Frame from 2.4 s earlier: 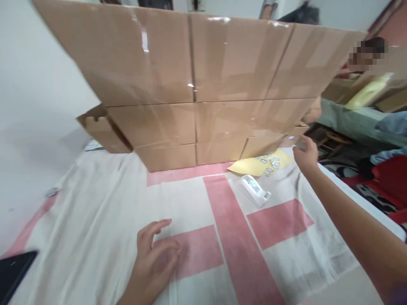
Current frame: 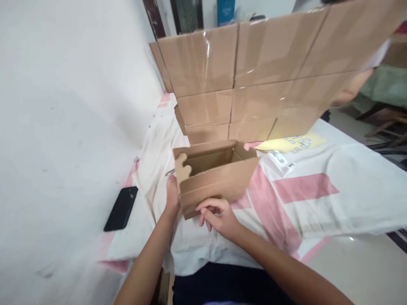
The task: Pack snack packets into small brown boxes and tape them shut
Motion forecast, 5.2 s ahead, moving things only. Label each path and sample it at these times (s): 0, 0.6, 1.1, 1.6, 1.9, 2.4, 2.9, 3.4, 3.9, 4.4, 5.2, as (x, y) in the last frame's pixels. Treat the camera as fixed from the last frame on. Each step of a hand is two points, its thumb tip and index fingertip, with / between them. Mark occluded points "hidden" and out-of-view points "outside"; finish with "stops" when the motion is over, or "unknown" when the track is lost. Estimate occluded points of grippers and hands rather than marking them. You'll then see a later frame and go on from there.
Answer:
small brown cardboard box: (215, 176) (227, 202) (224, 198) (220, 192) (219, 184) (232, 173) (232, 177) (232, 177) (231, 181) (232, 183) (219, 184)
white Super Meal snack packets: hidden (166, 171) (237, 163) (218, 172) (216, 170) (224, 179) (228, 179) (213, 181) (227, 181) (236, 178) (219, 188)
right hand: (195, 211)/(194, 214) (248, 183)/(243, 152) (253, 167)/(253, 166) (250, 173)/(253, 170) (249, 174)/(252, 170) (248, 174)/(252, 169) (248, 174)/(252, 171) (244, 178)/(249, 172) (243, 180)/(249, 173) (243, 181)/(249, 174) (243, 183)/(249, 177)

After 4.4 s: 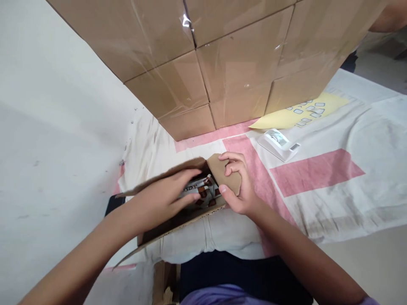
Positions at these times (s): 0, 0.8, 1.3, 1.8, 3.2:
small brown cardboard box: (188, 203) (178, 200) (177, 206) (171, 206) (191, 182)
white Super Meal snack packets: (200, 191) (190, 198) (192, 196) (181, 211) hidden
left hand: (197, 194)/(199, 182) (170, 207)/(172, 183) (178, 203)/(171, 210) (92, 235)/(121, 190) (193, 199)/(180, 173)
right hand: (220, 186)/(225, 177) (220, 188)/(226, 180) (221, 186)/(226, 179) (237, 215)/(224, 175) (289, 134)/(291, 141)

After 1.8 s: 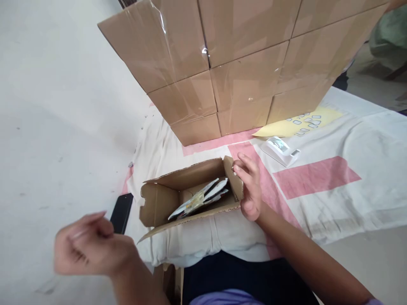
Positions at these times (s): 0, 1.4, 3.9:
small brown cardboard box: (189, 195) (201, 181) hidden
left hand: (119, 218)/(142, 182) (203, 197)/(191, 173) unknown
right hand: (246, 206)/(236, 169) (289, 142)/(292, 149) (304, 159)/(318, 160)

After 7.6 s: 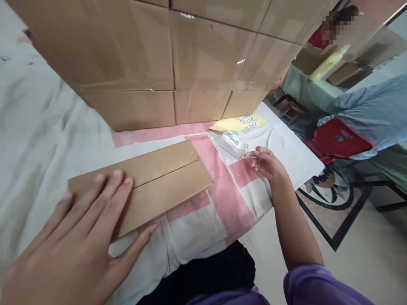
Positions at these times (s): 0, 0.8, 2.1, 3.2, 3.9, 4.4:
small brown cardboard box: hidden (175, 168) (180, 176) (177, 177) (176, 176) (180, 177)
strip of clear tape: (248, 156) (176, 165) (121, 130) (168, 146) (161, 156) (172, 156)
right hand: (254, 154)/(261, 158) (193, 174)/(205, 166) (142, 140)/(138, 113) (172, 153)/(177, 128) (165, 161)/(181, 157) (182, 168)/(207, 161)

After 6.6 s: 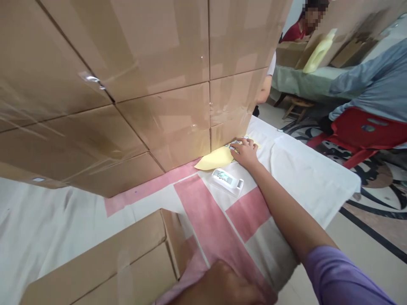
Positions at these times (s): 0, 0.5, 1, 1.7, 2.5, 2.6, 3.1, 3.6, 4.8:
small blue-edged label sticker: hidden hidden hidden (230, 144) (196, 238) (198, 236) (198, 236) (196, 232) (199, 225)
left hand: outside outside outside outside (195, 241)/(195, 243) (197, 238)/(198, 239) (197, 238)/(199, 235) (195, 238)/(186, 227) (199, 226)/(201, 231)
right hand: (232, 150)/(231, 147) (235, 146)/(233, 149) (234, 147)/(233, 149) (233, 140)/(235, 136) (204, 240)/(199, 241) (204, 237)/(199, 241) (204, 234)/(204, 243) (206, 235)/(206, 245) (205, 225)/(201, 223)

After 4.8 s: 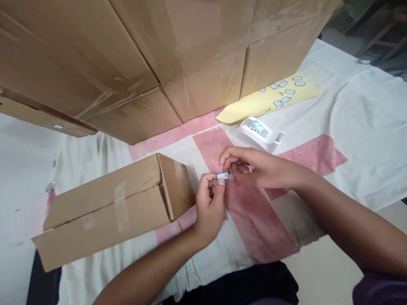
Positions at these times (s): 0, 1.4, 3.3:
right hand: (230, 177)/(225, 174) (230, 177)/(230, 185) (261, 92)/(263, 100)

